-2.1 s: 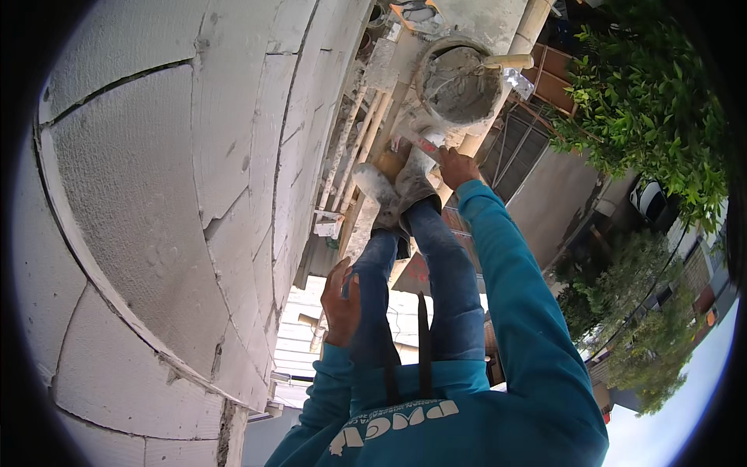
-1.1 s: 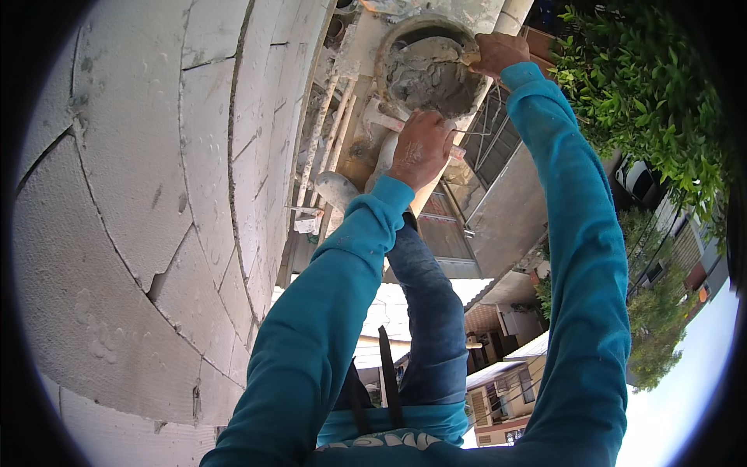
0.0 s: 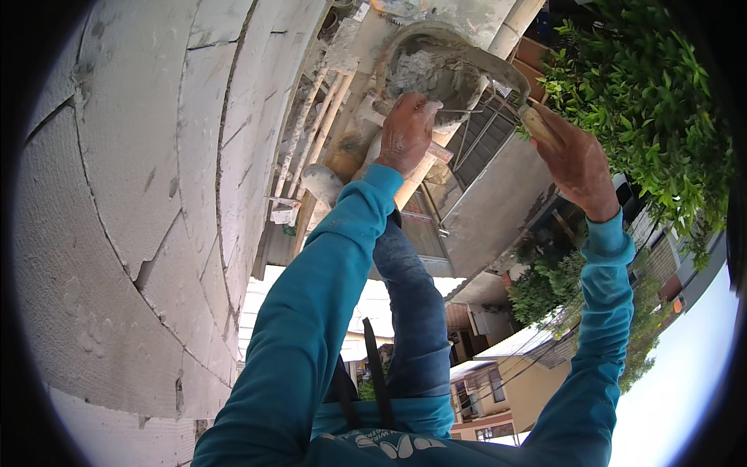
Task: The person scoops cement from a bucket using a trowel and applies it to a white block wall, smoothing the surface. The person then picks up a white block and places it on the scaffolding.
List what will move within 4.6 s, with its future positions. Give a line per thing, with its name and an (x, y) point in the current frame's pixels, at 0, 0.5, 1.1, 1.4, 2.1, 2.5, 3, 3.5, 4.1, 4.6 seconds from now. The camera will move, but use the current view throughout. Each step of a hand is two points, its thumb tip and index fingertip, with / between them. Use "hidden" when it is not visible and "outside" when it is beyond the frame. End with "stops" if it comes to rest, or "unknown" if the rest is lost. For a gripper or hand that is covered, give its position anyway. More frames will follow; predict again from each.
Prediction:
wooden-handled trowel: (504, 82) (488, 72) (463, 125) (433, 123) (470, 97) (423, 89) (457, 82) (460, 95) (422, 107) (426, 97)
left hand: (433, 114)/(438, 106) (398, 64)/(382, 56) (395, 64)/(381, 60) (395, 66)/(382, 64) (393, 67)/(377, 65) (394, 62)/(380, 62) (397, 64)/(391, 59) (390, 69)/(386, 63) (396, 66)/(378, 63) (398, 65)/(381, 63)
right hand: (538, 139)/(541, 110) (521, 128)/(516, 95) (464, 123)/(465, 137) (442, 120)/(432, 130) (468, 123)/(475, 117) (436, 120)/(435, 99) (458, 123)/(465, 102) (468, 133)/(468, 117) (439, 108)/(422, 113) (411, 144)/(428, 119)

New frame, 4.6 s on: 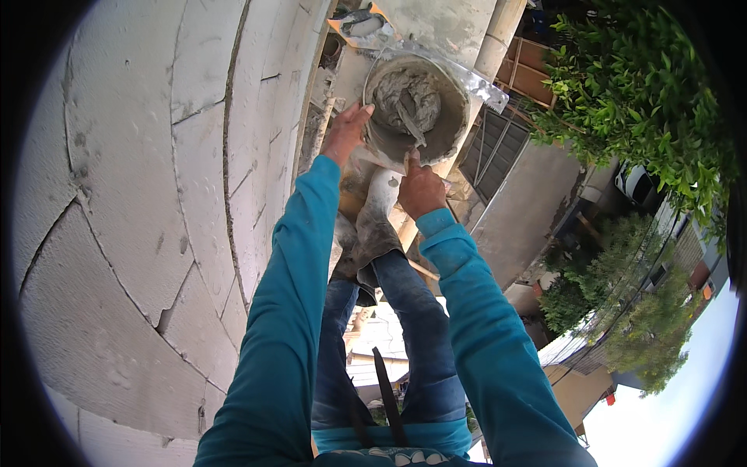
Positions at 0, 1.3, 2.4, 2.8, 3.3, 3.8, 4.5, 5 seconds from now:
gray cement bucket: (416, 109) (406, 106) (332, 301) (259, 389) outside outside outside outside
wooden-handled trowel: (413, 128) (401, 140) (365, 382) outside outside outside outside outside
left hand: (374, 105)/(362, 102) (371, 114)/(365, 108) (294, 347)/(271, 307) (244, 414)/(216, 382) outside/(204, 441) outside outside/(215, 461) outside/(196, 461)
right hand: (402, 181)/(416, 152) (408, 188)/(411, 160) (401, 417)/(397, 378) outside outside outside outside outside

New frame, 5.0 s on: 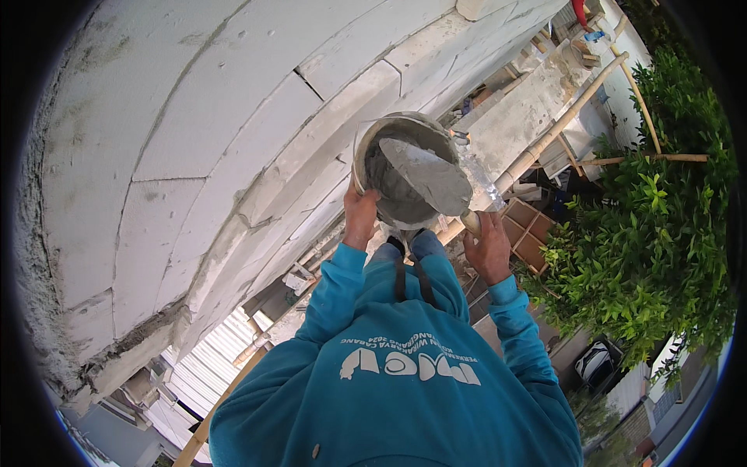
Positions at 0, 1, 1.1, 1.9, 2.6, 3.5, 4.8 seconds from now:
gray cement bucket: (405, 169) (403, 181) (401, 181) (405, 157) (344, 241) (327, 257) (323, 244)
wooden-handled trowel: (441, 187) (411, 207) (410, 208) (439, 162) (436, 32) (402, 26) (347, 142)
left hand: (375, 196)/(367, 169) (370, 205)/(364, 179) (369, 206)/(362, 181) (378, 182)/(373, 162) (329, 276)/(315, 261) (319, 298)/(312, 279) (310, 276)/(302, 265)
right hand: (467, 231)/(479, 211) (422, 246)/(426, 237) (422, 247)/(427, 237) (436, 209)/(434, 205) (413, 59)/(423, 64) (378, 67)/(397, 62) (363, 193)/(373, 173)

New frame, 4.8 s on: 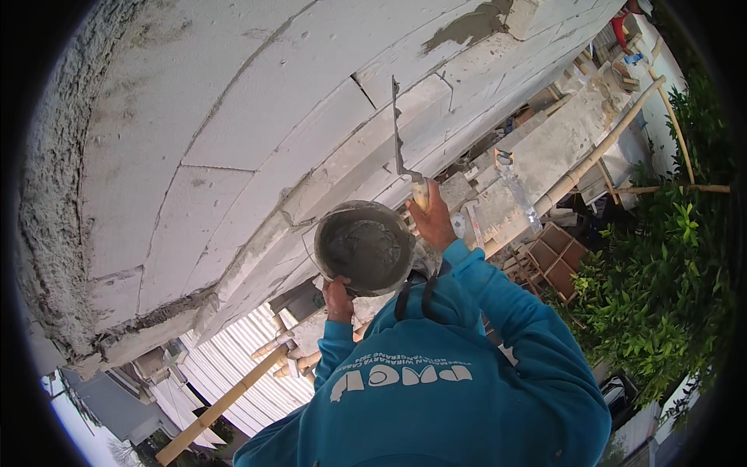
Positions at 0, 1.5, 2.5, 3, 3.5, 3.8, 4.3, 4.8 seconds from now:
gray cement bucket: (364, 248) (387, 198) (326, 287) (333, 287) (326, 291) (327, 293) (328, 301) (326, 287)
wooden-handled trowel: (400, 149) (428, 161) (392, 91) (424, 82) (360, 101) (433, 73) (429, 60) (343, 127)
left hand: (347, 278)/(340, 266) (364, 229)/(357, 214) (315, 321)/(314, 315) (319, 321)/(316, 311) (317, 326)/(315, 319) (317, 327)/(315, 320) (316, 332)/(313, 326) (322, 325)/(320, 319)
right hand: (412, 202)/(423, 183) (431, 220)/(432, 217) (360, 135)/(376, 132) (396, 114)/(409, 116) (346, 146)/(363, 139) (410, 97)/(423, 99) (403, 99)/(420, 95) (320, 173)/(337, 164)

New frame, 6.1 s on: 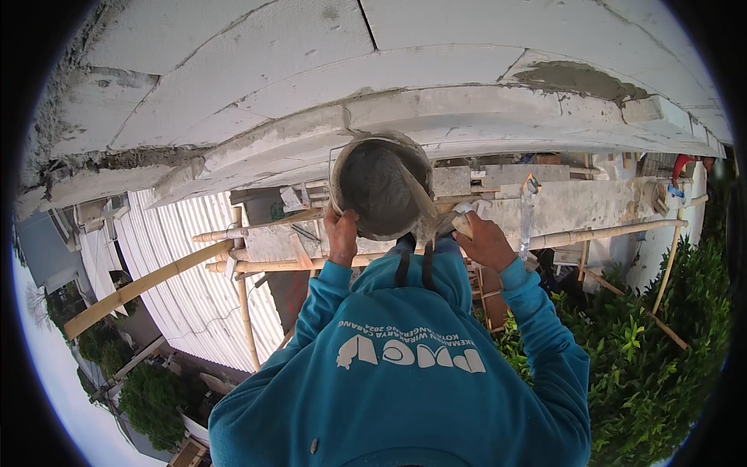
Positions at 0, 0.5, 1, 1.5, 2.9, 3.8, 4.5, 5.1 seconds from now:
gray cement bucket: (382, 187) (392, 181) (391, 168) (368, 184) (325, 209) (320, 217) (317, 229) (316, 225)
wooden-handled trowel: (427, 207) (390, 204) (409, 185) (478, 132) (503, 105) (502, 75) (453, 90) (460, 65)
left hand: (352, 214)/(348, 196) (356, 208)/(354, 185) (355, 195)/(354, 178) (333, 214)/(329, 194) (299, 249)/(297, 241) (296, 251)/(296, 246) stops
right hand: (458, 236)/(468, 221) (412, 244)/(409, 226) (420, 240)/(420, 231) (443, 173)/(448, 173) (457, 117)/(465, 124) (460, 99)/(473, 103) (406, 106)/(416, 110) (414, 81)/(430, 87)

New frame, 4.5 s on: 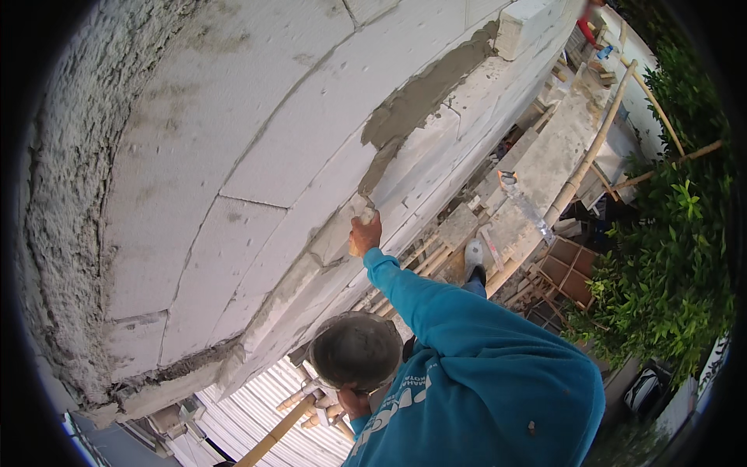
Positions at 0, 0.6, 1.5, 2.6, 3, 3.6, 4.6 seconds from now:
gray cement bucket: (356, 351) (354, 348) (353, 339) (364, 321) (379, 318) (391, 305) (379, 292)
wooden-handled trowel: (373, 177) (356, 161) (377, 155) (460, 94) (458, 75) (480, 60) (420, 80)
left hand: (353, 383)/(347, 374) (350, 380)/(349, 375) (345, 372)/(346, 368) (359, 362)/(356, 353) (375, 356)/(371, 352) (385, 340)/(377, 333) (375, 335)/(363, 324)
right hand: (352, 218)/(361, 215) (336, 201)/(350, 195) (353, 201)/(367, 197) (439, 120)/(445, 120) (455, 87)/(457, 90) (465, 83)/(474, 85) (410, 133)/(426, 121)

